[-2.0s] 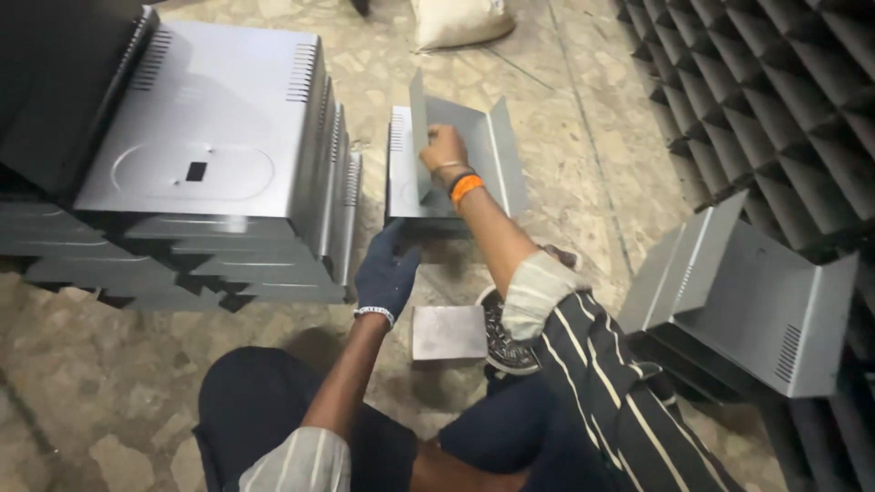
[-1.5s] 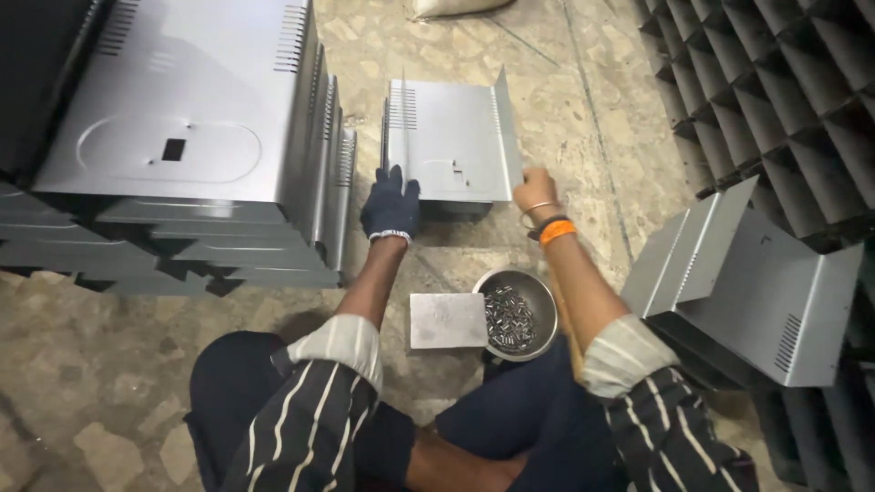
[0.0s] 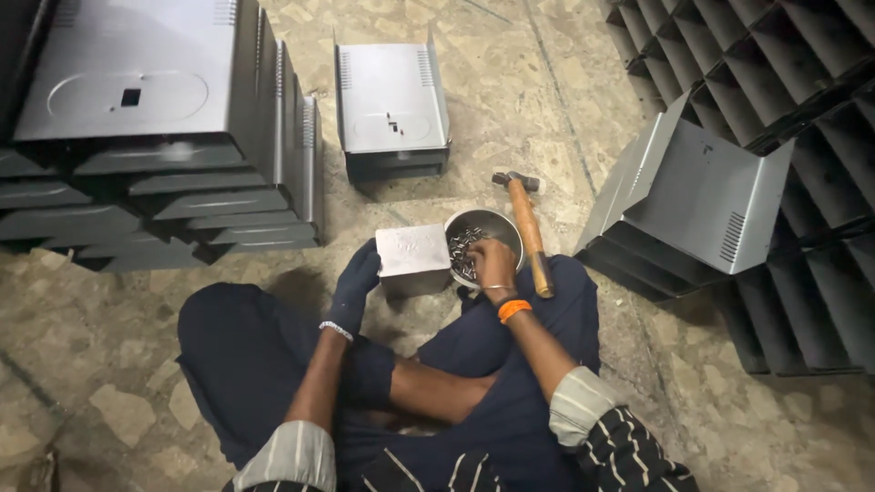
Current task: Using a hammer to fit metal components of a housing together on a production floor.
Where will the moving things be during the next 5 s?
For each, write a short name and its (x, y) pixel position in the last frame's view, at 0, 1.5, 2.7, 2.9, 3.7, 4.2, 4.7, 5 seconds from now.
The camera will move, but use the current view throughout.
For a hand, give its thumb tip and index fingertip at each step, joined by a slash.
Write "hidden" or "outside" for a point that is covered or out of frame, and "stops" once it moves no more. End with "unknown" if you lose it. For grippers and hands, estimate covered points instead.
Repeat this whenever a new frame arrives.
grey vented metal housing cover: (708, 195) (708, 195) (708, 195) (708, 195) (724, 188) (733, 191) (620, 189) (596, 143)
left hand: (374, 259)/(377, 243) (361, 257)/(376, 249) (363, 255)/(379, 250) (362, 255)/(378, 250) (553, 239)/(556, 215) (567, 244)/(559, 217) (555, 233)/(526, 207) (470, 186)/(377, 127)
right hand: (470, 251)/(471, 251) (400, 268)/(394, 262) (414, 235)/(407, 201) (413, 233)/(407, 197) (622, 198)/(643, 203) (619, 221)/(628, 226) (654, 217)/(638, 225) (723, 172)/(693, 176)

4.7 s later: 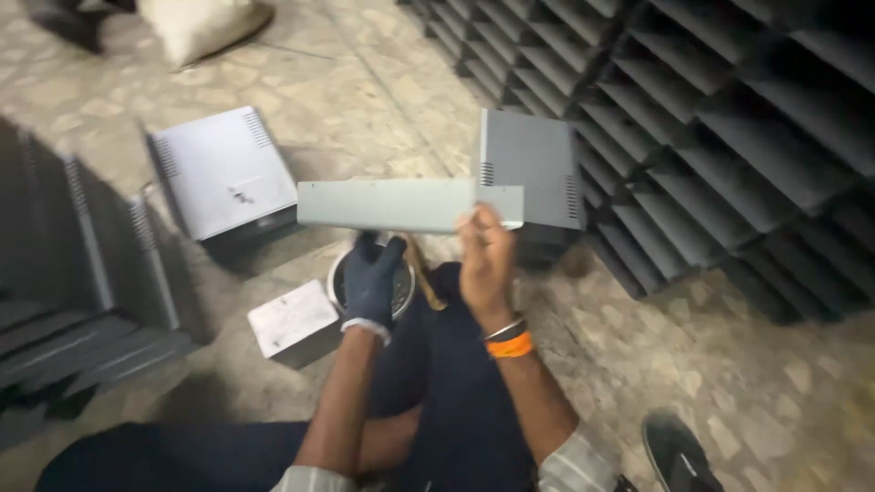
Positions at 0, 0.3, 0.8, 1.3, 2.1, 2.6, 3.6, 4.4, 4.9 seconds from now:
grey vented metal housing cover: (410, 205) (306, 193) (169, 205) (209, 283) (215, 290) (218, 287) stops
wooden-handled hammer: (417, 262) (417, 262) (417, 262) (417, 262) (417, 262) (417, 262) (417, 262) (407, 241) (388, 252)
left hand: (404, 250)/(371, 234) (284, 241)/(129, 223) (215, 277)/(162, 260) (215, 323)/(220, 309) (227, 334)/(204, 313) (228, 330)/(209, 307) stops
right hand: (460, 216)/(454, 227) (471, 171)/(456, 179) (314, 229)/(337, 170) (312, 319)/(321, 277) (314, 327)/(325, 284) (319, 322)/(328, 283) (324, 308)/(332, 270) (387, 241)/(400, 216) (366, 260)/(373, 234)

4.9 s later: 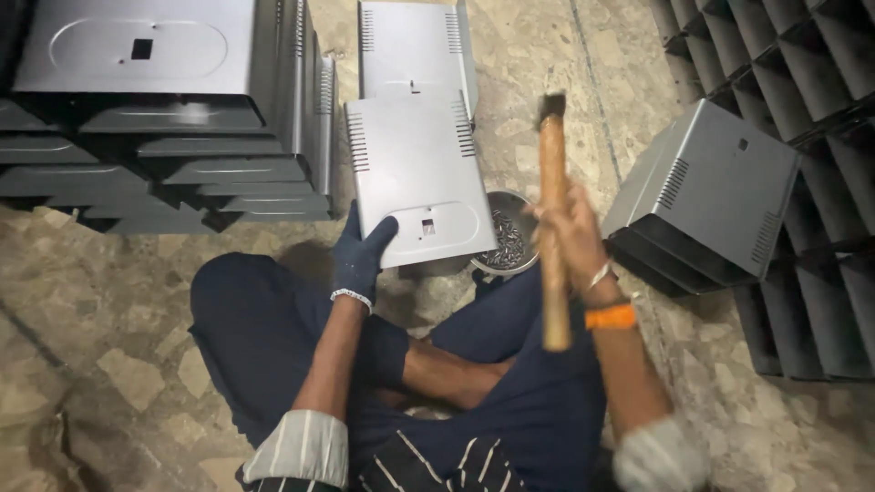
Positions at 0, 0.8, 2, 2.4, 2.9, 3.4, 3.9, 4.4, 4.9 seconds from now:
grey vented metal housing cover: (417, 178) (416, 185) (417, 181) (414, 178) (422, 186) (419, 182) (422, 184) (453, 23) (413, 40)
wooden-handled hammer: (554, 212) (485, 274) (496, 265) (494, 282) (496, 289) (555, 200) (549, 209) stops
left hand: (393, 223)/(373, 200) (398, 223)/(372, 199) (397, 222)/(368, 198) (401, 222)/(373, 200) (403, 225)/(383, 203) (399, 224)/(370, 201) (399, 225)/(374, 201) (404, 64)/(372, 45) (369, 100)/(354, 76)
right hand: (533, 212)/(545, 189) (464, 276)/(476, 275) (474, 274)/(486, 284) (469, 277)/(480, 288) (478, 273)/(487, 281) (541, 194)/(545, 186) (485, 220)/(481, 213) (496, 71)/(497, 64) (458, 107)/(471, 83)

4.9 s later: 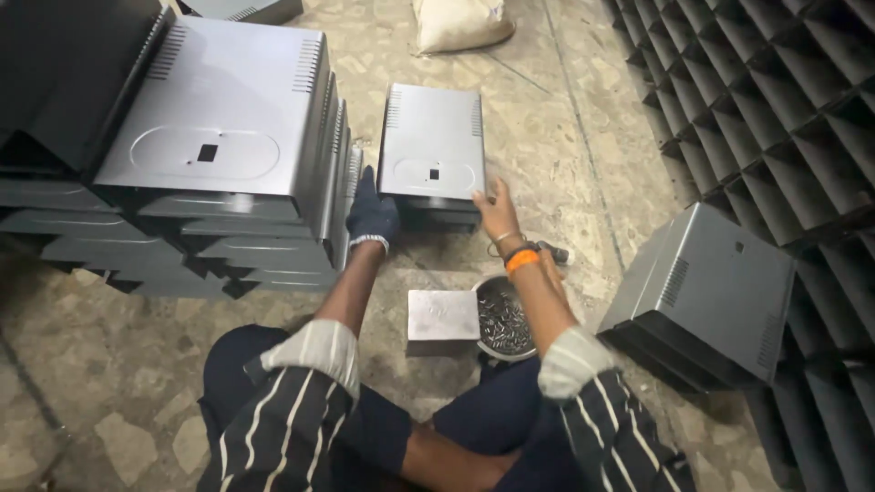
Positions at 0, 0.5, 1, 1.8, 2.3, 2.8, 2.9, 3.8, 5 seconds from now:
left hand: (388, 189)/(376, 167) (391, 325)/(399, 299) (401, 325)/(403, 300) (395, 328)/(393, 293) (395, 332)/(403, 297) (396, 333)/(401, 296) (396, 333)/(401, 296) (400, 330)/(402, 302) (402, 329)/(401, 306)
right hand: (472, 197)/(486, 176) (483, 339)/(494, 302) (490, 322)/(491, 320) (490, 298)/(490, 301) (433, 341)/(419, 333) (437, 324)/(439, 302) (455, 319)/(459, 305) (457, 313)/(450, 309) (453, 314)/(454, 299)

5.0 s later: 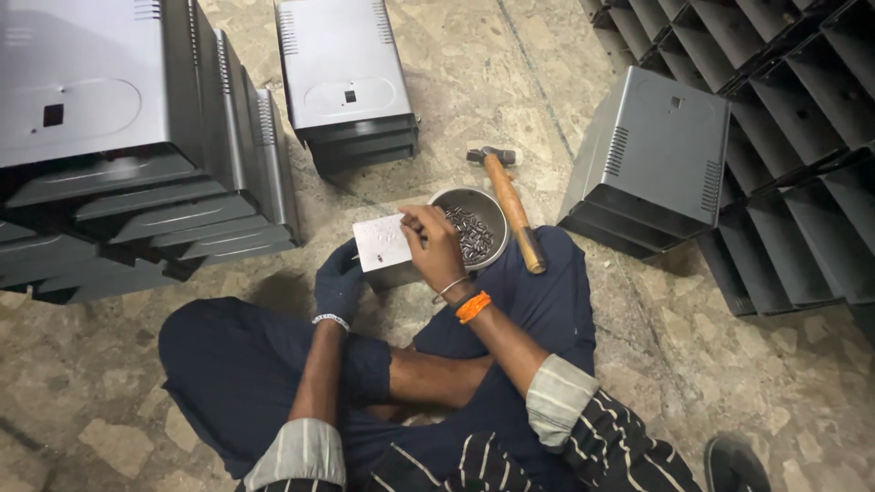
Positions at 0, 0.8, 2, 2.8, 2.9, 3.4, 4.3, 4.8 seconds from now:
grey vented metal housing cover: (666, 144) (666, 144) (688, 151) (473, 112) (441, 142) (357, 179) (369, 205) (366, 191)
left hand: (364, 263)/(358, 242) (367, 200)/(370, 185) (598, 206)/(578, 166) (441, 165)/(422, 143) (383, 177)/(380, 147) (321, 242)/(315, 215) (330, 250)/(331, 230) (327, 237)/(327, 214)
right hand: (403, 229)/(400, 213) (471, 215)/(476, 196) (646, 230)/(665, 210) (571, 181)/(571, 138) (515, 195)/(512, 165) (426, 225)/(436, 181) (435, 245)/(441, 210) (433, 233)/(438, 200)

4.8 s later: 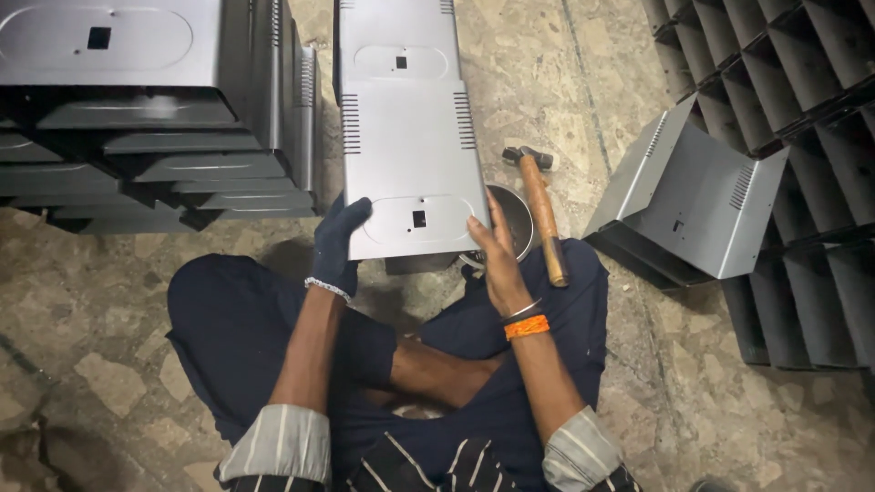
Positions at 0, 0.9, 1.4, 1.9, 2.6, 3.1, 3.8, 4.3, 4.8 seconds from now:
wooden-handled hammer: (541, 212) (541, 212) (541, 212) (541, 212) (541, 212) (541, 212) (541, 212) (543, 212) (564, 202)
left hand: (363, 207)/(366, 184) (366, 219)/(361, 191) (367, 219)/(361, 190) (369, 220)/(364, 190) (373, 218)/(364, 188) (376, 218)/(368, 189) stops
right hand: (471, 223)/(480, 191) (456, 239)/(476, 198) (458, 240)/(479, 198) (461, 239)/(482, 200) (463, 240)/(484, 202) (465, 243)/(485, 205) (467, 247)/(487, 210) (523, 202)/(534, 188) (548, 212)/(559, 178)

